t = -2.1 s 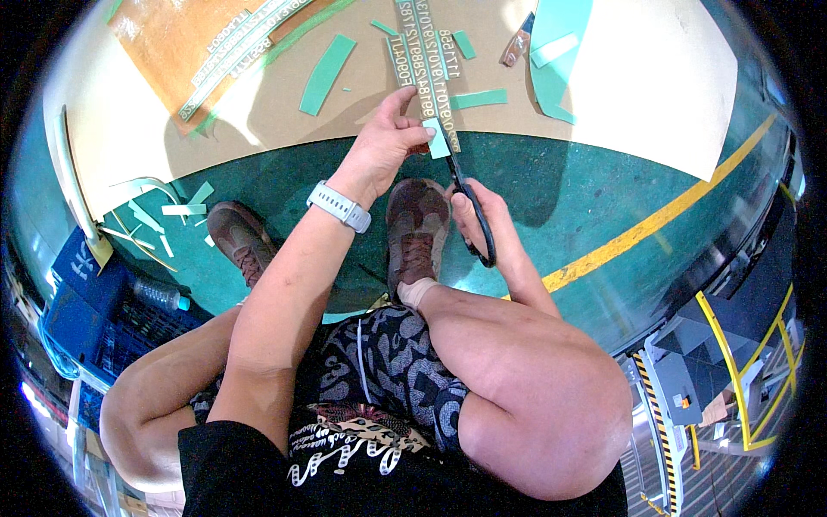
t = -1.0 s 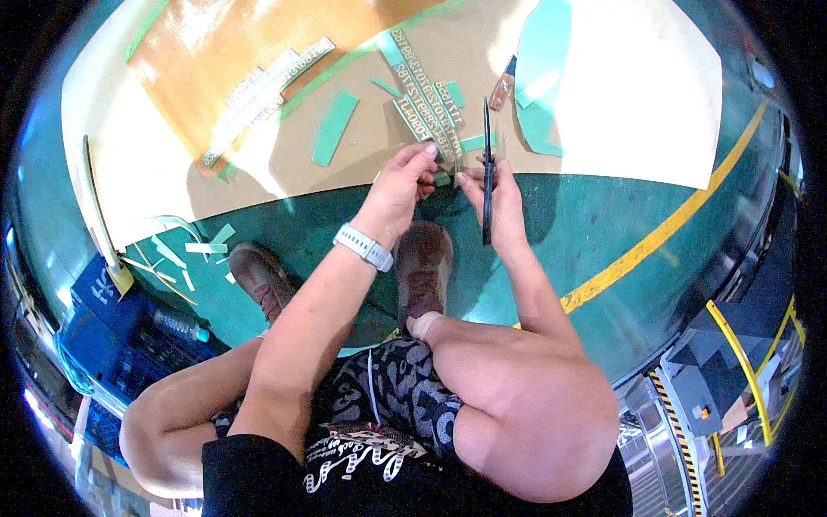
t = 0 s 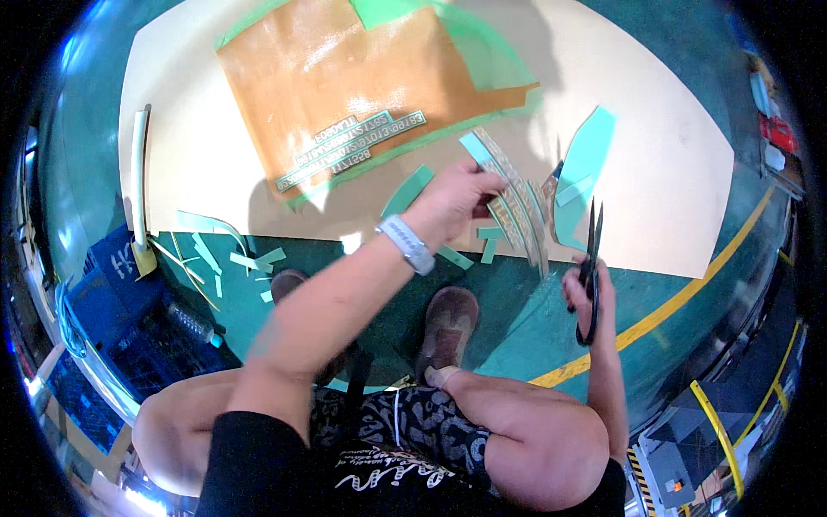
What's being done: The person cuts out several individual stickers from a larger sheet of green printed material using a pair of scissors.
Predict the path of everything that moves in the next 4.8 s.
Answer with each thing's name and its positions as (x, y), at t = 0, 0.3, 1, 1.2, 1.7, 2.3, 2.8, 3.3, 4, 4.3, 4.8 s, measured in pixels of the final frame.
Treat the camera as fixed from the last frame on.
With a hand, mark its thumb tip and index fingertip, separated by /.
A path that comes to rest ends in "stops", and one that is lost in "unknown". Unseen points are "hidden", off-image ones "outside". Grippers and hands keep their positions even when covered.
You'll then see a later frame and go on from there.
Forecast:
black-handled scissors: (591, 271) (549, 199) (530, 195) stops
trimmed sticker with printed numbers: (513, 200) (459, 95) (299, 49) (330, 70) (373, 93) (381, 93) (387, 95) stops
left hand: (504, 178)/(503, 175) (440, 79)/(450, 87) (204, 64)/(237, 53) (241, 98)/(257, 98) (300, 124)/(300, 136) (313, 123)/(310, 130) stops
right hand: (568, 278)/(576, 258) (547, 217)/(562, 190) (456, 56)/(446, 56) (443, 49)/(438, 54) (449, 58)/(451, 61) (452, 58)/(454, 66) (459, 62)/(461, 69) stops

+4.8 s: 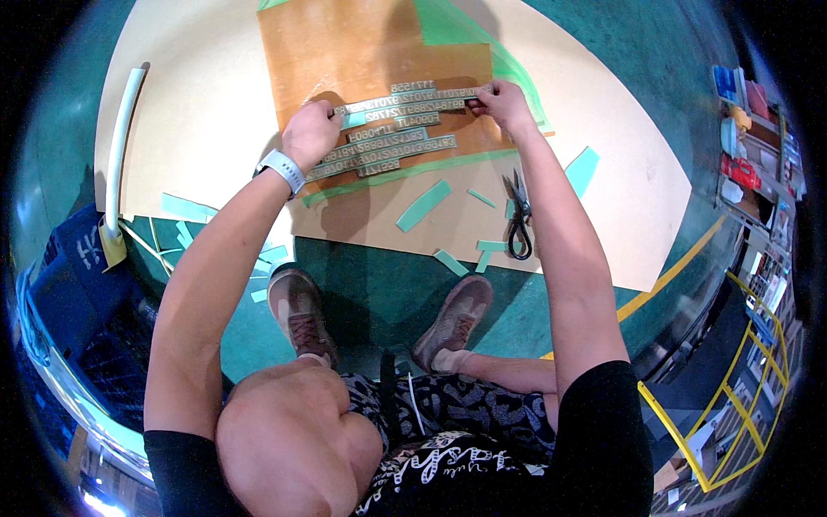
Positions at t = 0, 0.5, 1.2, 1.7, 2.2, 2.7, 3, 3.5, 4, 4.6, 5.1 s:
trimmed sticker with printed numbers: (408, 105) (406, 104) (401, 103) (411, 91) (425, 96) (408, 99) (413, 101) (417, 91) stops
curved green sheet with printed numbers: (580, 172) (580, 172) (580, 172) (580, 172) (580, 172) (580, 172) (580, 172) (580, 172) (580, 172) (580, 172) (589, 201)
left hand: (339, 117)/(329, 123) (340, 116)/(327, 122) (301, 100)/(309, 102) (426, 115)/(444, 95) (434, 114)/(463, 92) (436, 130)/(449, 95) (405, 135)/(411, 103) (199, 267)/(186, 246) (243, 412)/(233, 397) (215, 305)/(222, 291) (513, 209)/(515, 194)
right hand: (474, 88)/(476, 95) (472, 88)/(476, 95) (473, 91)/(474, 97) (478, 91)/(477, 95) (530, 78)/(527, 95) (469, 90)/(470, 95) (475, 93)/(471, 93) (442, 93)/(441, 91) (253, 30)/(284, 30) (570, 191)/(573, 195) (558, 204)/(566, 201)

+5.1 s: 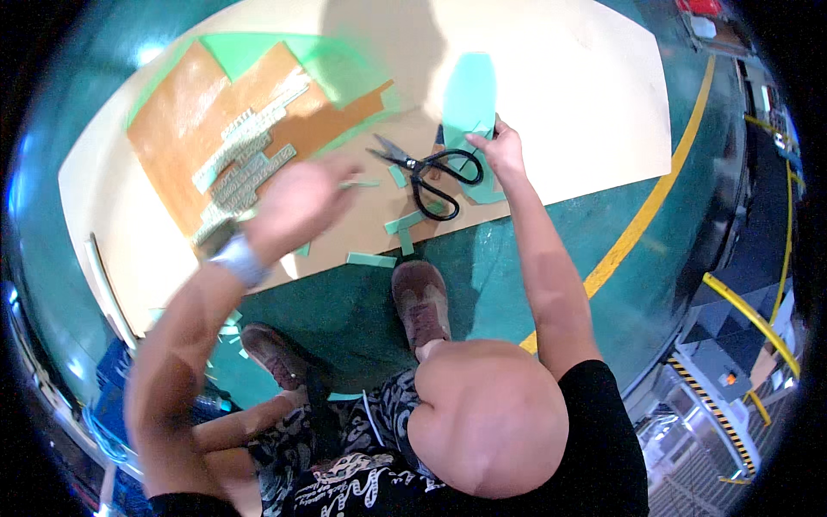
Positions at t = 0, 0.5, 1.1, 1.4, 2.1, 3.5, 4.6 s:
black-handled scissors: (424, 168) (424, 168) (428, 176) (424, 198) (529, 214) (513, 218) (519, 202)
curved green sheet with printed numbers: (469, 116) (415, 119) (493, 72) (436, 109) (405, 81) (438, 84) (442, 100)
left hand: (349, 192)/(352, 172) (409, 102)/(421, 106) (489, 105)/(490, 101) (434, 87)/(446, 83) (400, 80)/(406, 56) (459, 87)/(449, 67) (467, 99)/(463, 83)
right hand: (468, 135)/(481, 125) (445, 201)/(449, 181) (439, 189)/(437, 163) (444, 206)/(450, 183) (502, 228)/(515, 212) (540, 265)/(477, 210) (516, 238)/(491, 180)

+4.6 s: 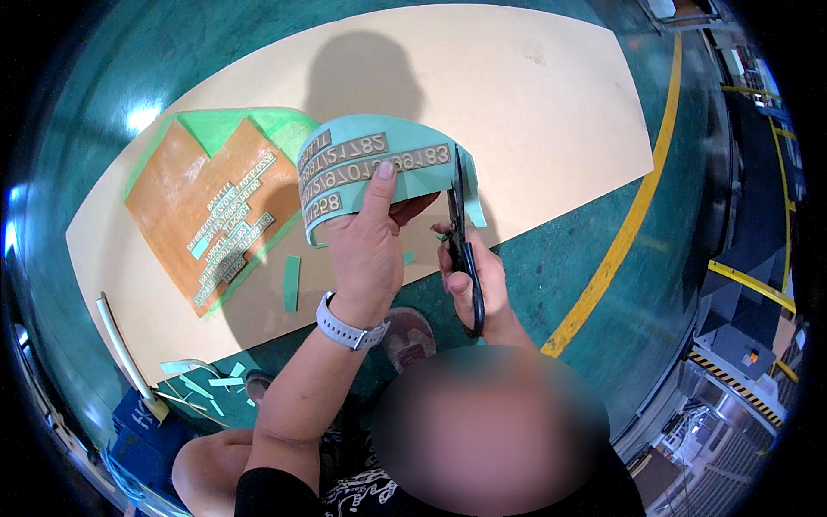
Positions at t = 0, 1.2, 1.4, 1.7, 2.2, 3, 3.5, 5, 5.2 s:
black-handled scissors: (463, 246) (465, 243) (465, 241) (469, 240) (484, 230) (486, 292) stops
curved green sheet with printed numbers: (375, 163) (365, 166) (365, 164) (374, 170) (378, 167) (381, 177) (386, 180) (395, 191) (396, 191)
left hand: (383, 164)/(384, 145) (386, 163)/(391, 148) (389, 163)/(391, 148) (399, 169)/(404, 155) (404, 170)/(399, 152) (390, 191)/(398, 181) (398, 200)/(403, 179) (412, 213)/(417, 192) (413, 214)/(419, 193)
right hand: (454, 283)/(442, 226) (442, 265)/(444, 240) (442, 265)/(444, 237) (449, 257)/(450, 238) (480, 251)/(455, 230) (484, 338)/(479, 296) (479, 339)/(480, 295) (470, 332)/(476, 297) (470, 331)/(478, 297)

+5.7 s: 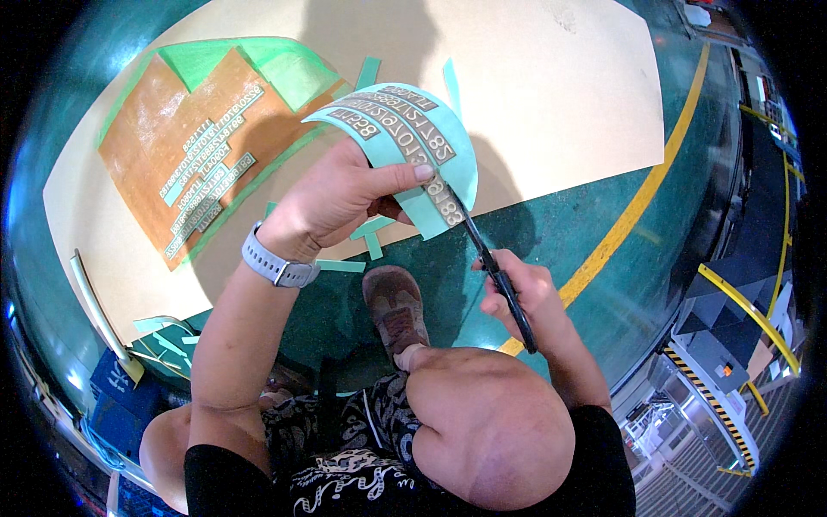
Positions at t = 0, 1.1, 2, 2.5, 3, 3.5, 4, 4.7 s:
black-handled scissors: (490, 264) (491, 267) (484, 261) (480, 259) (479, 258) (506, 293) (492, 297) (490, 299)
curved green sheet with printed numbers: (410, 137) (421, 133) (415, 131) (412, 130) (413, 131) (389, 166) (389, 205) (389, 208)
left hand: (430, 169)/(434, 147) (436, 145)/(442, 127) unknown
right hand: (473, 309)/(483, 267) (468, 312)/(485, 266) (463, 304)/(480, 264) (459, 298)/(476, 262) (457, 294)/(473, 262) (517, 351)/(496, 289) (506, 364)/(488, 293) (496, 358)/(486, 296)

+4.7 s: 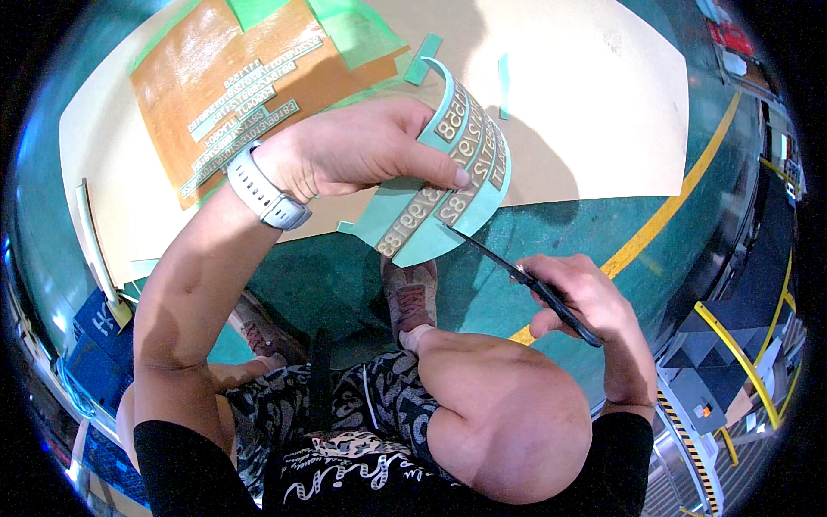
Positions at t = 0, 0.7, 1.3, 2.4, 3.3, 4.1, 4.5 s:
black-handled scissors: (523, 278) (520, 280) (515, 275) (510, 263) (537, 175) (487, 224) (488, 219)
curved green sheet with printed numbers: (452, 165) (455, 167) (453, 163) (450, 152) (448, 105) (429, 83) (435, 86)
left hand: (470, 182)/(488, 161) (471, 184)/(488, 168) (473, 178)/(487, 163) (466, 167)/(480, 154) (460, 116)/(470, 106) (436, 100)/(450, 87) (443, 105)/(457, 94)
right hand: (522, 338)/(520, 275) (517, 337)/(520, 277) (506, 334)/(515, 276) (498, 310)/(518, 271) (479, 199)/(511, 156) (489, 256)/(465, 209) (469, 247)/(471, 212)

